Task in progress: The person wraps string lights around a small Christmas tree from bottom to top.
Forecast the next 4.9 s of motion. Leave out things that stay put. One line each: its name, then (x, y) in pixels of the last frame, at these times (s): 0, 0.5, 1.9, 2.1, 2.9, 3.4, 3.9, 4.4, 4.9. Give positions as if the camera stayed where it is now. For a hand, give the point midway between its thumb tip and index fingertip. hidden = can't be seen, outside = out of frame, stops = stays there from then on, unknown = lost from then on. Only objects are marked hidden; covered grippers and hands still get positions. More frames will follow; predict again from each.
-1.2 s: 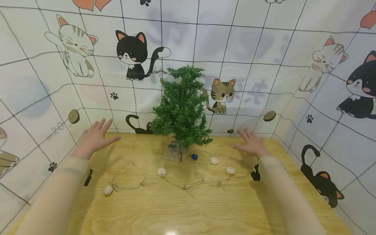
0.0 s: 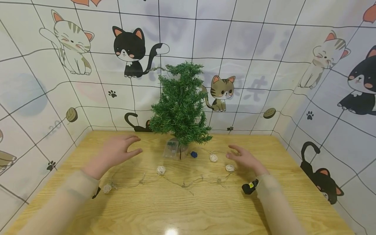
string lights with woven balls: (230, 168) (230, 168) (231, 169) (211, 173) (230, 169) (236, 165) (236, 165) (237, 160) (238, 157)
left hand: (143, 145) (164, 163) (155, 180) (160, 179) (197, 189) (205, 194) (213, 164) (215, 159) (218, 157)
right hand: (230, 151) (233, 156) (229, 159) (211, 173) (203, 189) (225, 187) (226, 193) (238, 194) (247, 189)

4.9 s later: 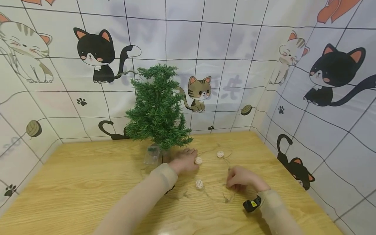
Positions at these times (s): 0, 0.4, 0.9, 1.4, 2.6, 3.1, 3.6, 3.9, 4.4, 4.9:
string lights with woven balls: (220, 155) (218, 150) (216, 151) (208, 155) (205, 169) (210, 174) (215, 168) (219, 176) (226, 149) (227, 146)
left hand: (201, 158) (202, 163) (193, 171) (188, 177) (175, 179) (160, 170) (151, 163) (147, 158) (139, 146) (134, 142)
right hand: (230, 187) (231, 174) (233, 164) (231, 158) (228, 158) (232, 153) (241, 147) (249, 148) (265, 137) (272, 132)

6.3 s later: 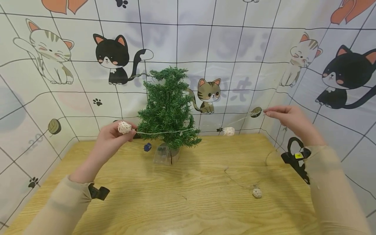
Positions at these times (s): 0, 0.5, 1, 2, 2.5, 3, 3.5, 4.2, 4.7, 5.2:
string lights with woven balls: (229, 131) (234, 119) (231, 120) (219, 95) (215, 97) (203, 80) (200, 71) (196, 68) (193, 60) (190, 66)
left hand: (138, 131) (136, 121) (134, 124) (128, 96) (137, 99) (125, 85) (121, 75) (121, 70) (120, 60) (123, 68)
right hand: (267, 112) (270, 101) (266, 95) (254, 69) (249, 62) (245, 57) (240, 60) (236, 48) (234, 46) (227, 54)

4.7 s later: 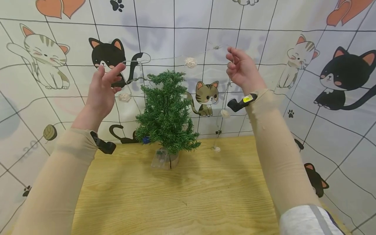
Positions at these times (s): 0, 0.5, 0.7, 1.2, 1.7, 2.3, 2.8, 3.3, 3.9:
string lights with woven balls: (190, 63) (187, 68) (187, 73) (194, 94) (198, 114) (197, 129) (195, 128) (194, 129) (190, 129)
left hand: (117, 64) (119, 72) (124, 78) (139, 92) (145, 99) (144, 98) (126, 101) (167, 156) (209, 175)
right hand: (232, 48) (225, 57) (223, 60) (226, 79) (233, 102) (226, 124) (218, 131) (211, 133) (211, 132)

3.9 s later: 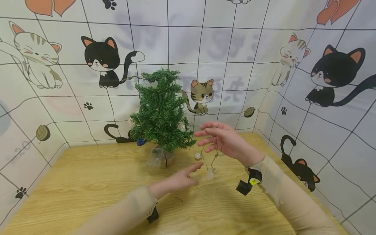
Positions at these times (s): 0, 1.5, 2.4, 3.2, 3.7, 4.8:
string lights with woven balls: (185, 127) (199, 178) (167, 176) (158, 153) (151, 152) (143, 140)
left hand: (204, 172) (198, 180) (158, 171) (121, 165) (91, 159) (69, 131)
right hand: (205, 130) (208, 127) (207, 134) (204, 143) (199, 145) (185, 144)

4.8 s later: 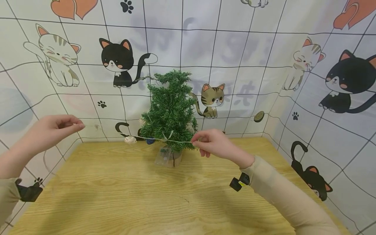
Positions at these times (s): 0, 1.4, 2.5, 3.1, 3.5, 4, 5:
string lights with woven balls: (153, 139) (144, 128) (144, 131) (143, 130) (141, 130) (139, 129) (138, 125)
left hand: (85, 127) (69, 79) (85, 74) (98, 71) (105, 65) (111, 66) (140, 119)
right hand: (194, 144) (166, 141) (167, 131) (146, 81) (126, 74) (114, 73) (122, 62)

